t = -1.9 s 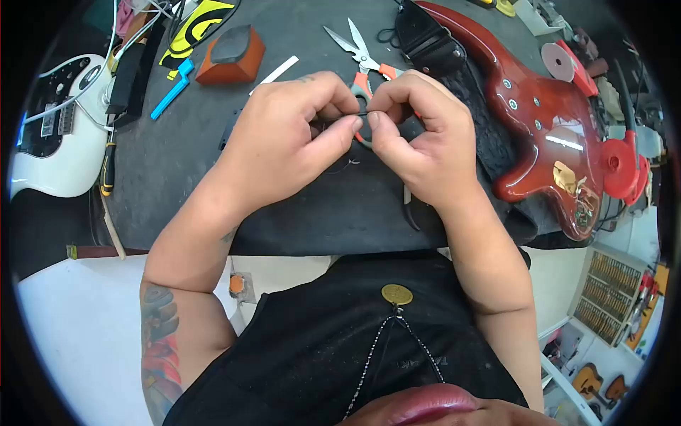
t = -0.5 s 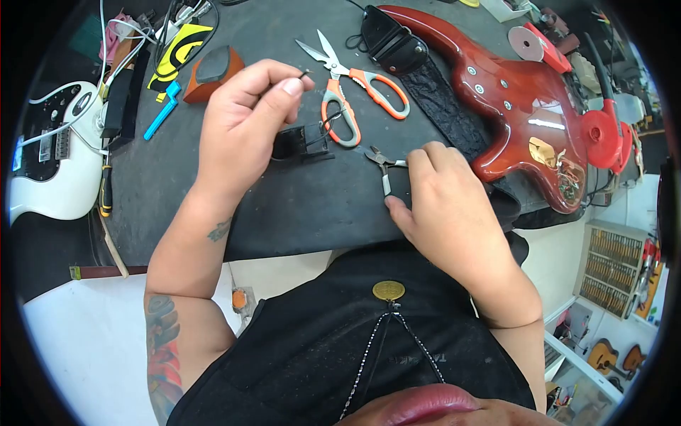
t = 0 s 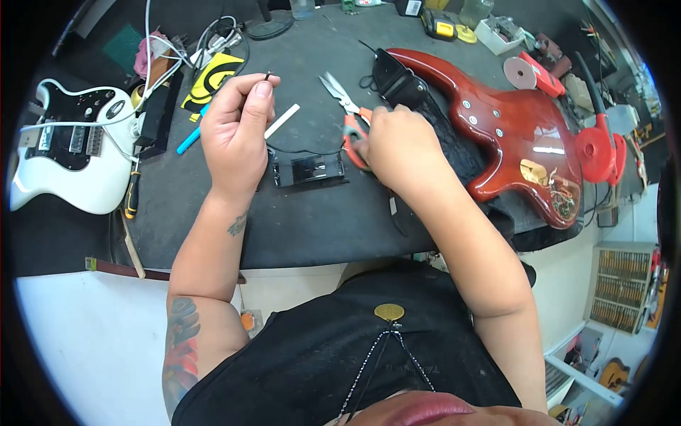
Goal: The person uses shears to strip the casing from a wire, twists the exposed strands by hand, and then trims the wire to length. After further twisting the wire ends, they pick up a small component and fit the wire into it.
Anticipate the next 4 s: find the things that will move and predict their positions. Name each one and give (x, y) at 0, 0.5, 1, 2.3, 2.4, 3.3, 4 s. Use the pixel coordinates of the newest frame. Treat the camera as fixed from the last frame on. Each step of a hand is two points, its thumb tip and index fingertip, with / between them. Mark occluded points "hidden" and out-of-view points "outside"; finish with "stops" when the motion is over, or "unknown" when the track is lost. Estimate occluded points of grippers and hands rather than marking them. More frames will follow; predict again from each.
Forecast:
orange and grey handled scissors: (354, 112) (359, 137) (356, 145) (361, 161) stops
thin black wire: (266, 79) (289, 94) (299, 103) (300, 121) stops
left hand: (263, 85)/(276, 81) (278, 103)/(298, 101) (290, 111)/(305, 112) (297, 131)/(288, 126) (298, 129)/(288, 122) (295, 135)/(294, 133) (304, 134)/(289, 132)
right hand: (363, 138)/(383, 131) (364, 210)/(386, 152) (372, 205)/(392, 152) (382, 210)/(395, 166) (383, 210)/(396, 167) (384, 213)/(392, 168) (384, 212)/(388, 169)

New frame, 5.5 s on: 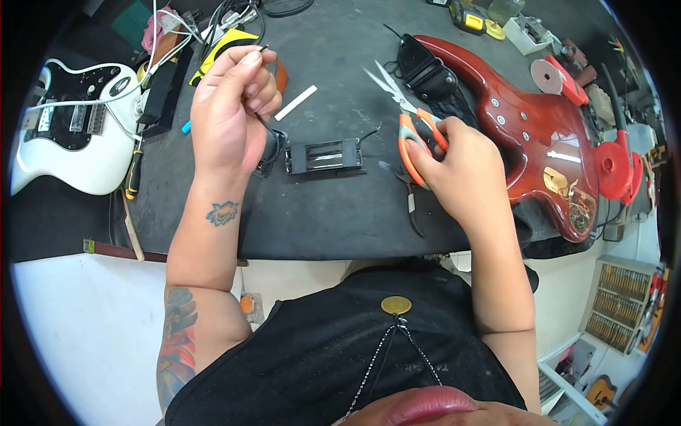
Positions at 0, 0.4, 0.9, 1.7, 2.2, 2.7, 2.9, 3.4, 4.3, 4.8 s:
orange and grey handled scissors: (408, 108) (386, 97) stops
thin black wire: (262, 51) (348, 124) (359, 144) (364, 162) (349, 144) (333, 125) (336, 127) (349, 151) (320, 123) hidden
left hand: (254, 57)/(272, 56) (337, 119)/(345, 125) (350, 140)/(347, 156) (353, 162)/(359, 166) (316, 146)/(321, 156) (319, 123)/(325, 142) (324, 122)/(328, 144) (337, 146)/(339, 170) (312, 117)/(316, 140) (322, 142)/(316, 150)
right hand: (416, 144)/(440, 139) (402, 134)/(401, 103) (371, 148)/(372, 143) (375, 162)/(374, 157) (475, 126)/(478, 121) (378, 129)/(377, 102) (357, 140)/(345, 114) (370, 147)/(362, 143) (320, 126)/(329, 112) (398, 129)/(402, 135)

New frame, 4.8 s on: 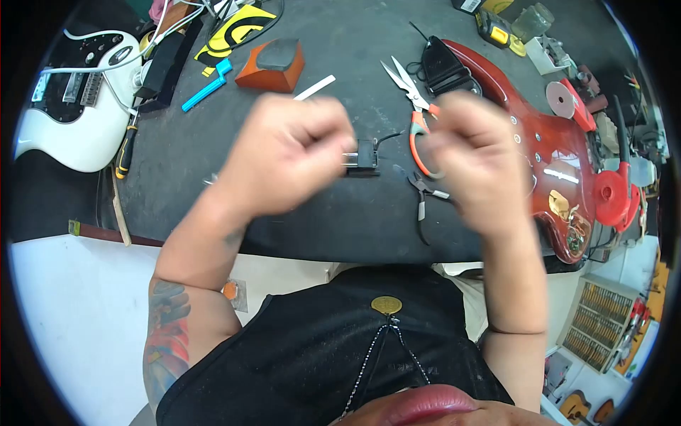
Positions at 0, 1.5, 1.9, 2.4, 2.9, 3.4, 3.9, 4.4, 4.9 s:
thin black wire: hidden (374, 143) (372, 145) (374, 128) (375, 129) (380, 161) (373, 128) (380, 137) (366, 140)
left hand: (349, 142)/(340, 149) (368, 147)/(362, 161) (363, 149)/(365, 163) (369, 131)/(375, 154) (366, 119)/(368, 147) (371, 156)/(369, 162) (358, 126)/(364, 131) (368, 143)/(376, 138) (363, 136)/(371, 136)
right hand: (433, 140)/(436, 146) (385, 141)/(387, 139) (500, 90)/(491, 90) (400, 122)/(396, 107) (389, 132)/(383, 124) (393, 155)/(386, 150) (386, 139)/(398, 133) (388, 143)/(397, 135) (374, 148)/(382, 140)

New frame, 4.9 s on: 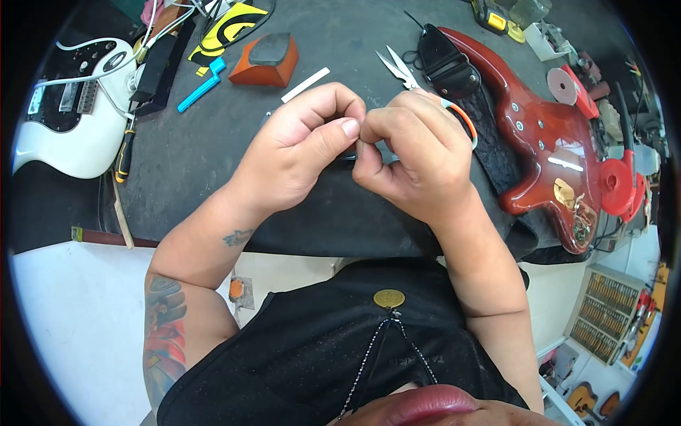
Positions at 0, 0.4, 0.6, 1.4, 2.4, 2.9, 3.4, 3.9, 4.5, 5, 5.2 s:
orange and grey handled scissors: (412, 85) (412, 85) (412, 85) (419, 92) (401, 106) (402, 104) (403, 107) (398, 113) (394, 115) stops
thin black wire: (359, 131) (359, 129) (350, 140) (313, 108) (292, 124) (293, 121) (292, 117) (288, 123) (325, 77) stops
left hand: (356, 126)/(364, 127) (346, 120)/(364, 122) (347, 117)/(367, 118) (319, 72)/(333, 74) (304, 81)/(329, 75) (308, 72)/(324, 76) (306, 73)/(323, 76) (305, 78)/(324, 75) (326, 93)/(334, 84) (318, 85)/(322, 83) (319, 85)/(326, 83)
right hand: (368, 139)/(375, 130) (365, 132)/(373, 127) (370, 134)/(379, 128) (442, 132)/(457, 124) (427, 150)/(443, 106) (425, 149)/(442, 114) (424, 151)/(443, 119) (419, 155)/(439, 125) (421, 156)/(436, 131) (410, 159)/(428, 134) (411, 160)/(430, 138)

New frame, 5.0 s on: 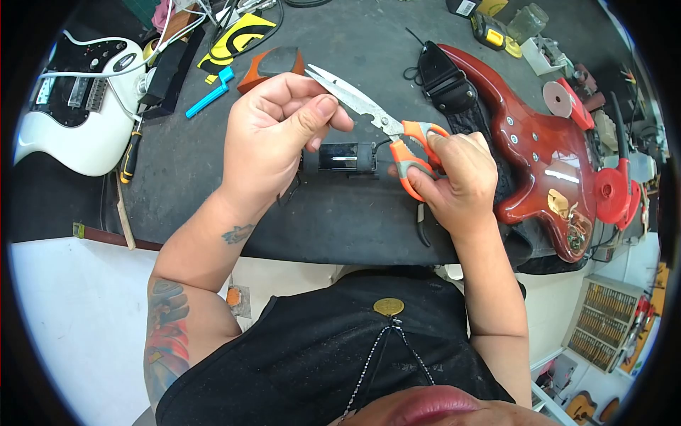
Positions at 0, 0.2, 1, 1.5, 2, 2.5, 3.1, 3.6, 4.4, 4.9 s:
orange and grey handled scissors: (393, 129) (392, 130) (395, 139) (391, 140) (387, 141) (386, 142) (433, 53) (392, 75) stops
thin black wire: (332, 89) (332, 90) (338, 108) (342, 108) (342, 108) (341, 109) (335, 90) (359, 115) (363, 124) (366, 130)
left hand: (327, 99)/(330, 97) (328, 99)/(334, 98) (329, 113)/(342, 108) (342, 121)/(344, 111) (341, 117)/(339, 111) (341, 120)/(337, 112) (327, 102)/(335, 90) (350, 123)/(356, 113) (354, 127)/(360, 121) (353, 136)/(360, 124)
right hand: (410, 170)/(427, 147) (410, 172)/(429, 151) (415, 176)/(432, 150) (397, 187)/(426, 158) (394, 184)/(425, 166) (390, 187)/(424, 172) (435, 108)/(466, 82) (373, 117)/(364, 113) (371, 118)/(366, 121) (370, 124)/(367, 125)

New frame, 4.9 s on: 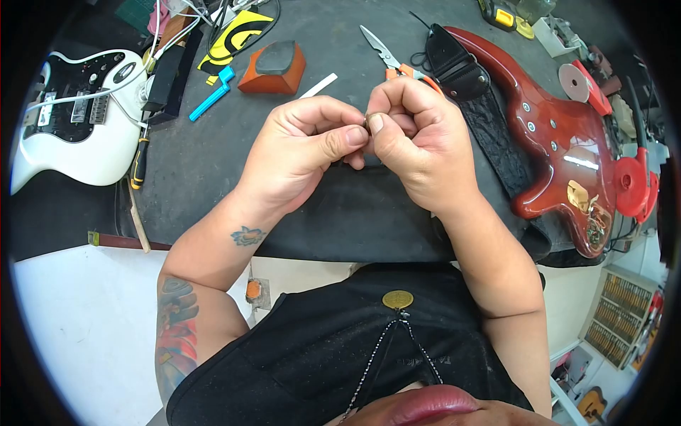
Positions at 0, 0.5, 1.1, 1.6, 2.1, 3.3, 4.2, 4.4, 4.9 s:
thin black wire: (366, 126) (368, 129) (368, 129) (365, 129) (367, 134) (333, 164) (315, 171) stops
left hand: (353, 132)/(359, 119) (358, 132)/(367, 124) (358, 132)/(364, 125) (360, 141)/(365, 127) (357, 145)/(359, 132) (342, 119)/(358, 116) (346, 131)/(354, 125) stops
right hand: (370, 119)/(368, 120) (375, 124)/(375, 123) (376, 122)/(371, 125) (365, 132)/(374, 130) (369, 134)/(380, 133) (378, 112)/(377, 107) (383, 143)/(376, 112) (387, 150)/(376, 117) (380, 145)/(377, 117)

